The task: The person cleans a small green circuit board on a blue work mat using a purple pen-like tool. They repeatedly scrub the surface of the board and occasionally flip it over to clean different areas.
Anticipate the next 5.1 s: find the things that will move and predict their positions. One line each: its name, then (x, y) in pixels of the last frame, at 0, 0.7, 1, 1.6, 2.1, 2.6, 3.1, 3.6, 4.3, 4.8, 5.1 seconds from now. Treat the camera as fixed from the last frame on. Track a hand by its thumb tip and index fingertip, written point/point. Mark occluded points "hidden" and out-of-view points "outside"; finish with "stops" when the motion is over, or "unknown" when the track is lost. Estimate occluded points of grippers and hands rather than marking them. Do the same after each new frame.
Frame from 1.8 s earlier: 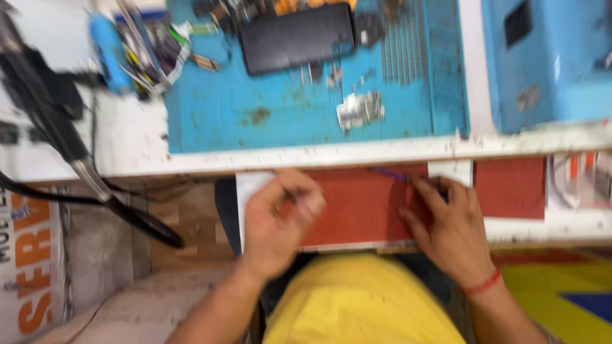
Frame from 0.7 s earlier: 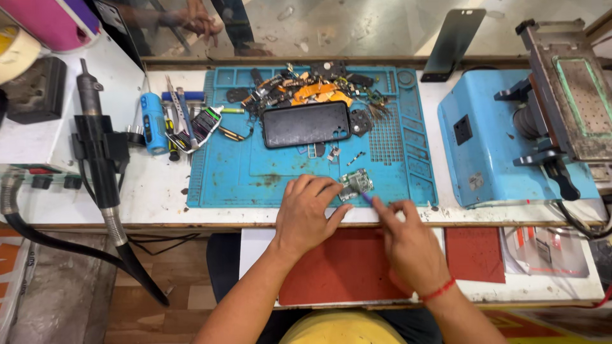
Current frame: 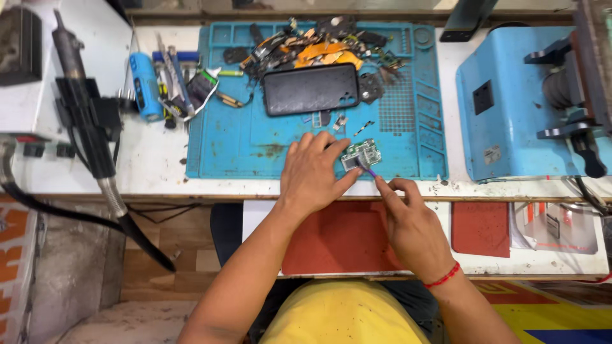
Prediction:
purple toothbrush: (373, 175) (376, 176) (383, 157) (380, 150) (370, 166) (368, 168) (379, 154) (384, 148) (381, 144) (378, 148) (379, 151)
left hand: (357, 175)/(347, 145) (352, 173)/(346, 156) (348, 175)/(348, 164) (349, 185)/(348, 172) (347, 181)/(345, 174) (348, 181)/(347, 171) (351, 181)/(348, 176) (348, 181)/(344, 176) (348, 181)/(347, 170) (363, 231)/(356, 208) (326, 173)/(313, 152)
right hand: (384, 210)/(378, 182) (394, 201)/(374, 169) (399, 195)/(384, 163) (390, 184)/(377, 156) (388, 196)/(372, 171) (394, 197)/(370, 166) (395, 187)/(377, 158) (394, 185)/(380, 161) (392, 173)/(380, 148) (389, 169)/(379, 147) (396, 177)/(384, 154)

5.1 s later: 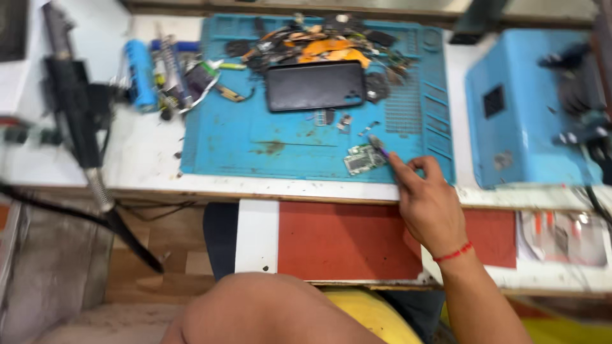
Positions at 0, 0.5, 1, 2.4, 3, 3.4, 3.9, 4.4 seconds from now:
purple toothbrush: (386, 155) (387, 158) (393, 157) (393, 150) (372, 168) (377, 179) (377, 176) (370, 175)
left hand: (333, 172)/(321, 151) outside/(463, 301) (360, 184)/(355, 155) (352, 176)/(358, 167) (356, 176)/(354, 171) (365, 177)/(353, 144) (360, 173)/(358, 146) (355, 179)/(354, 173)
right hand: (402, 182)/(391, 158) (398, 180)/(388, 152) (402, 195)/(391, 165) (399, 189)/(384, 159) (394, 190)/(376, 161) (390, 200)/(380, 169) (395, 200)/(381, 170) (390, 206)/(381, 174)

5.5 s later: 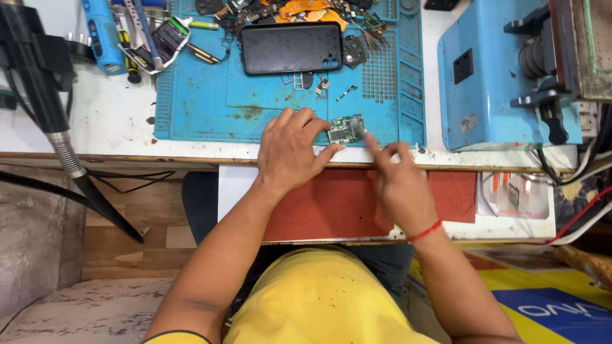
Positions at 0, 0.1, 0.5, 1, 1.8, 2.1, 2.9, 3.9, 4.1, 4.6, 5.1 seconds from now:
purple toothbrush: (366, 137) (352, 145) (345, 139) (356, 142) (363, 122) (350, 139) (359, 131) (342, 146) (357, 132) (355, 144) (346, 148)
right hand: (376, 171)/(363, 139) (375, 170)/(359, 137) (378, 164)/(354, 130) (372, 163)/(359, 137) (380, 158)/(362, 133) (380, 161)/(354, 133) (375, 154)/(357, 128) (364, 169)/(348, 142) (372, 166)/(358, 140) (378, 165)/(359, 138) (371, 168)/(356, 141)

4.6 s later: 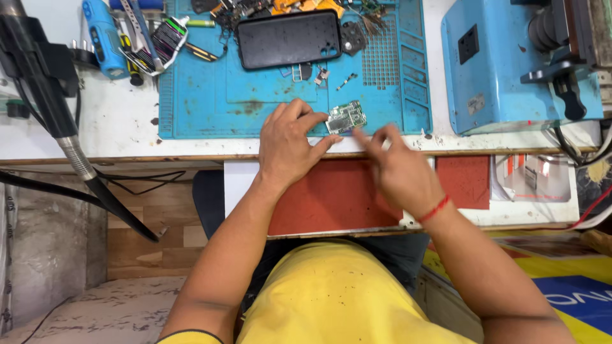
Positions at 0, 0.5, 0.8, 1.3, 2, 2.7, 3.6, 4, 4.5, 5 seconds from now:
small green circuit board: (345, 118) (346, 117) (343, 117) (341, 118) (335, 120) stops
purple toothbrush: (356, 133) (346, 138) (353, 130) (353, 144) (369, 138) (340, 135) (329, 140) (335, 127) stops
left hand: (338, 141)/(325, 120) (337, 139)/(323, 117) (336, 138)/(322, 117) (335, 138)/(319, 118) (333, 138)/(321, 116) (331, 136)/(323, 113) (323, 144)/(317, 140) (324, 146)/(316, 141) (323, 145)/(314, 143) (319, 142)/(317, 136)
right hand: (380, 154)/(360, 126) (372, 157)/(357, 130) (367, 152)/(354, 124) (376, 165)/(357, 136) (380, 162)/(373, 133) (368, 153)/(349, 125) (361, 164)/(338, 130) (356, 149)/(337, 123) (359, 158)/(339, 130) (360, 155)/(336, 127)

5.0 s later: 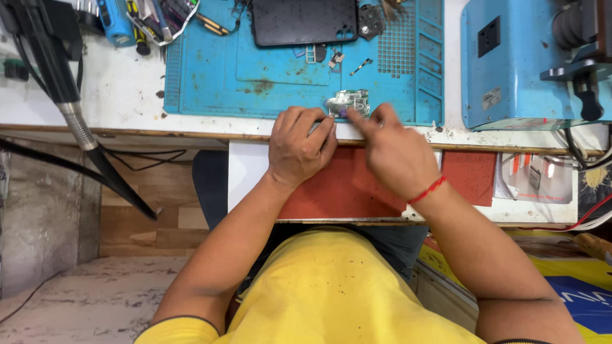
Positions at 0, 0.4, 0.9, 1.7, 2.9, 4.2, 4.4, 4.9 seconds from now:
purple toothbrush: (346, 113) (371, 101) (370, 109) (371, 105) (367, 104) (359, 111) (367, 97) (360, 103)
left hand: (332, 125)/(331, 118) (330, 125)/(328, 118) (327, 128)/(325, 122) (336, 123)/(328, 95) (332, 123)/(323, 104) (340, 125)/(330, 99) stops
right hand: (372, 142)/(349, 112) (385, 122)/(368, 97) (388, 145)/(368, 117) (386, 138)/(366, 107) (375, 138)/(361, 108) (384, 137)/(365, 104) (386, 129)/(366, 96) (380, 142)/(364, 113)

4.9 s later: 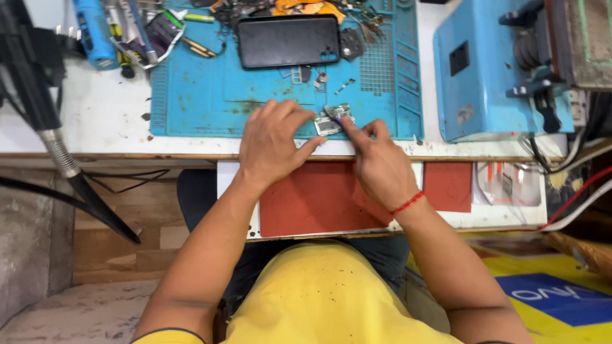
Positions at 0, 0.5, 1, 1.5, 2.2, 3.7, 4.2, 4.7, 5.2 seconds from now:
purple toothbrush: (340, 121) (356, 124) (346, 130) (340, 134) (336, 144) (347, 119) (358, 117) (355, 124) (345, 121)
right hand: (361, 158)/(344, 130) (365, 162)/(349, 132) (367, 157)/(346, 128) (365, 155)/(343, 124) (363, 163)/(343, 134) (361, 153)/(347, 127) (375, 146)/(359, 118) (368, 158)/(349, 132) (361, 158)/(347, 131)

